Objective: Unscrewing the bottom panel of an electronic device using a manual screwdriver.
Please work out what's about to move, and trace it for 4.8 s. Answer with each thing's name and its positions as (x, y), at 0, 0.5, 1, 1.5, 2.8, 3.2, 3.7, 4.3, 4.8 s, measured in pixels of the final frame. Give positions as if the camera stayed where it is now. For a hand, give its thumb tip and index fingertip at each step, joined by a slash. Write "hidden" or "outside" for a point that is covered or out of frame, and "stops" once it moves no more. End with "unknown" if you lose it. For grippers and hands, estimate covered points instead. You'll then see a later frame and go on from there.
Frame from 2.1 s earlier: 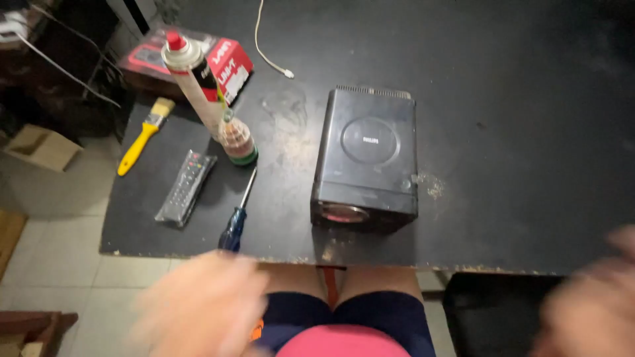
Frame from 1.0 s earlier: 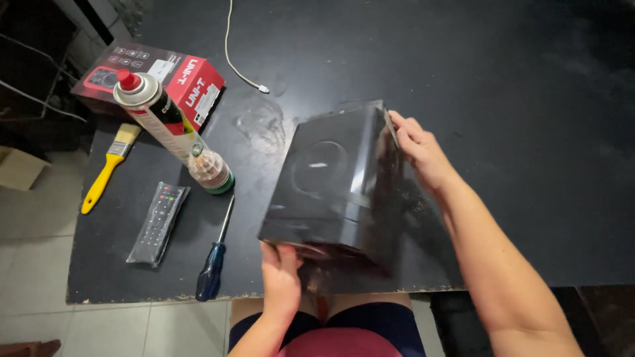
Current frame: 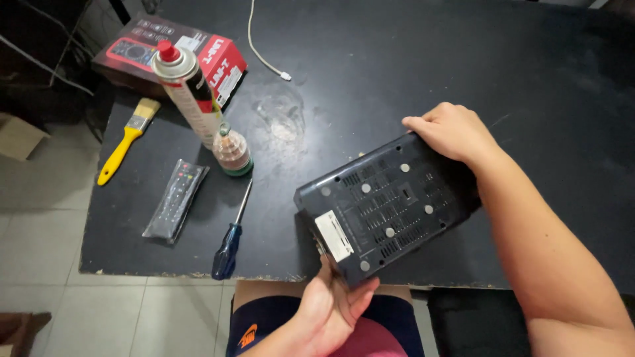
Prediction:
black Philips electronic device: (389, 206) (363, 180) (329, 146) stops
blue-handled screwdriver: (232, 235) (232, 235) (234, 223) (216, 227) hidden hidden hidden hidden hidden
left hand: (324, 257)/(361, 254) (273, 205)/(315, 223) (248, 226)/(232, 216) (215, 241)/(201, 235) (424, 218)/(434, 217) (416, 208)/(422, 212) (414, 199)/(417, 205) (413, 207)/(427, 211) (425, 189)/(425, 191)
right hand: (407, 120)/(415, 144) (415, 134)/(432, 164) (436, 162)/(436, 143) (397, 233)/(405, 196) (401, 217)/(406, 216) (401, 216)/(416, 220) (399, 211)/(400, 205) (398, 211)/(409, 207) (397, 213)/(404, 209)

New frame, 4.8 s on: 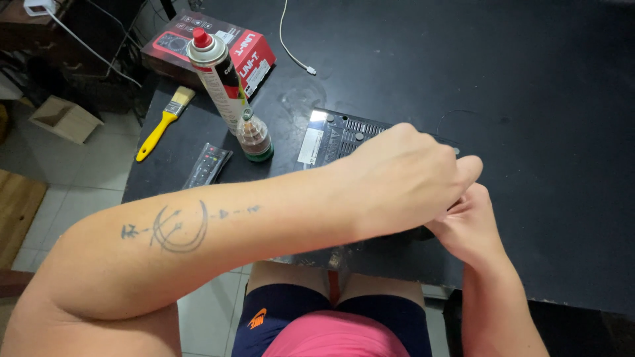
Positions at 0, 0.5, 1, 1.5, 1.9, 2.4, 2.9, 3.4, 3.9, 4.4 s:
blue-handled screwdriver: hidden hidden hidden hidden hidden hidden (439, 185) (512, 70) (469, 69) (430, 116)
left hand: (437, 181)/(437, 182) (414, 177)/(419, 184) (433, 199)/(437, 187) (456, 200)/(428, 187) (425, 186)/(406, 198) (421, 195)/(431, 199) (440, 201)/(420, 178) (554, 93)/(549, 35) (486, 81)/(484, 53) (447, 114)/(451, 89)
right hand: (410, 207)/(418, 204) (407, 206)/(419, 192) (419, 202)/(438, 216) (417, 200)/(417, 191) (406, 205)/(408, 201) (420, 204)/(403, 198) (400, 210)/(401, 217) (448, 139)/(445, 145) (418, 119)/(413, 112) (413, 137)/(424, 108)

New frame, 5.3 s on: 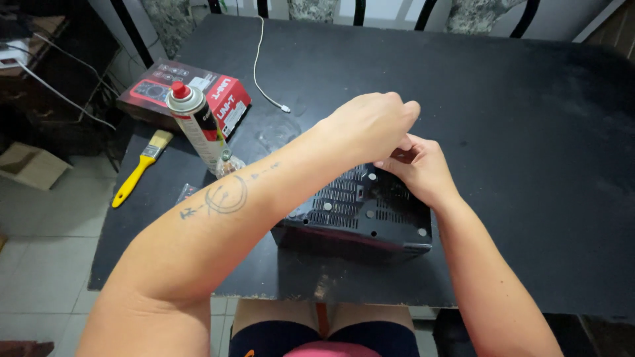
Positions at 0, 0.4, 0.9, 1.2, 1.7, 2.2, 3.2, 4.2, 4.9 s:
blue-handled screwdriver: (397, 153) (394, 146) (391, 144) (389, 142) (389, 144) (390, 145) (386, 150) (394, 140) (390, 138)
left hand: (403, 147)/(398, 126) (390, 141)/(397, 126) (399, 138)/(401, 117) (399, 142)/(402, 113) (389, 141)/(404, 126) (396, 133)/(404, 122) (402, 125)/(395, 112) (402, 140)/(401, 123) (401, 138)/(403, 124)
right hand: (371, 163)/(378, 149) (374, 158)/(379, 148) (375, 151)/(378, 138) (385, 151)/(387, 136) (377, 155)/(377, 145) (378, 151)/(377, 140) (380, 154)/(385, 134) (376, 158)/(377, 139) (380, 153)/(378, 138)

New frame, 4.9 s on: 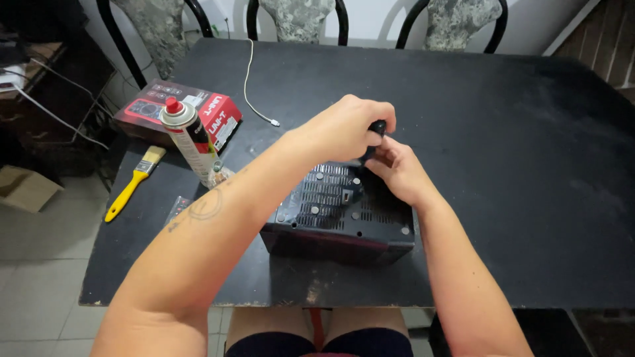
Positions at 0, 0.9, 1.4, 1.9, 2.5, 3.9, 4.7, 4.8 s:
blue-handled screwdriver: (371, 146) (382, 110) (321, 109) (309, 137) (309, 141) stops
left hand: (380, 145)/(382, 132) (403, 116)/(377, 95) (336, 118)/(314, 97) (323, 150)/(307, 129) (310, 135)/(311, 117) (320, 123)/(302, 117) (302, 119)/(307, 121) (301, 115)/(304, 123)
right hand: (363, 160)/(360, 146) (376, 142)/(376, 126) (319, 151)/(315, 150) (296, 166)/(302, 140) (295, 161)/(301, 147) (297, 156)/(302, 139) (296, 159)/(297, 136) (300, 152)/(300, 137)

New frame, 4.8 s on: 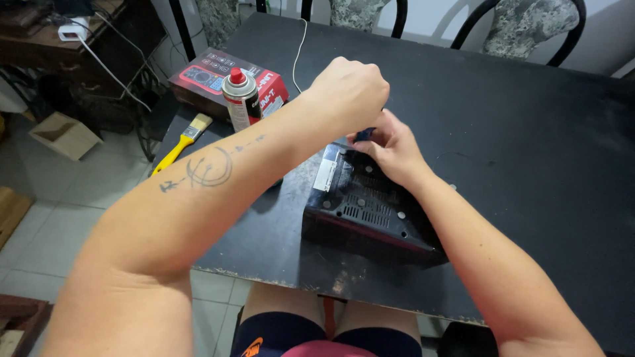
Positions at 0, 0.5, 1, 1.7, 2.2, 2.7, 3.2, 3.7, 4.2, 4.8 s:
blue-handled screwdriver: (364, 134) (362, 136) (364, 134) (365, 127) (365, 122) (365, 122) (349, 165) (355, 183) (354, 185) (360, 199)
left hand: (362, 105)/(362, 113) (370, 123)/(369, 108) (368, 126)/(374, 119) (368, 136)/(378, 110) (371, 133)/(372, 108) (369, 131)/(373, 95) (354, 173)/(355, 140) (358, 198)/(359, 170) (349, 208)/(368, 157) (372, 191)/(352, 173)
right hand: (353, 142)/(356, 127) (350, 151)/(355, 131) (349, 145)/(350, 128) (356, 147)/(352, 125) (358, 145)/(353, 130) (361, 171)/(353, 168) (335, 208)/(333, 204) (342, 215)/(342, 205) (343, 209)/(353, 201) (337, 211)/(339, 201)

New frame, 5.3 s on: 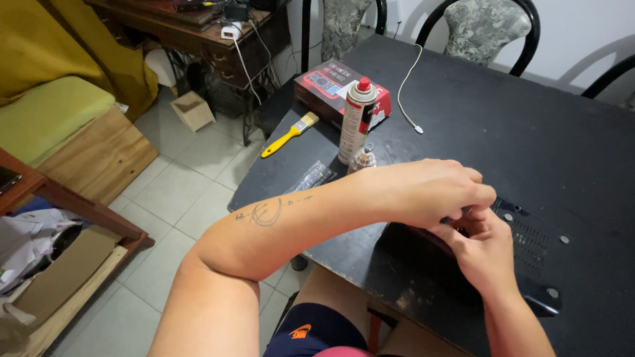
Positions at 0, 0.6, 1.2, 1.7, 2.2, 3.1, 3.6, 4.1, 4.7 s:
black Philips electronic device: (466, 256) (466, 256) (466, 256) (466, 256) (466, 256) (466, 256) (466, 256) (466, 256) (550, 218)
blue-handled screwdriver: (456, 216) hidden hidden hidden (462, 207) (443, 127) (355, 199) (355, 206) (359, 208)
left hand: (458, 223)/(472, 210) (462, 207)/(464, 204) (478, 207)/(464, 195) (480, 218)/(464, 194) (459, 225)/(462, 190) (440, 112)/(438, 83) (347, 209)/(332, 200) (343, 218)/(333, 206) (396, 193)/(402, 185)
right hand: (434, 226)/(447, 212) (434, 224)/(435, 215) (434, 229)/(440, 215) (435, 225)/(435, 218) (440, 230)/(442, 212) (520, 220)/(525, 215) (563, 289)/(580, 271) (509, 316)/(560, 272) (521, 317)/(586, 254)

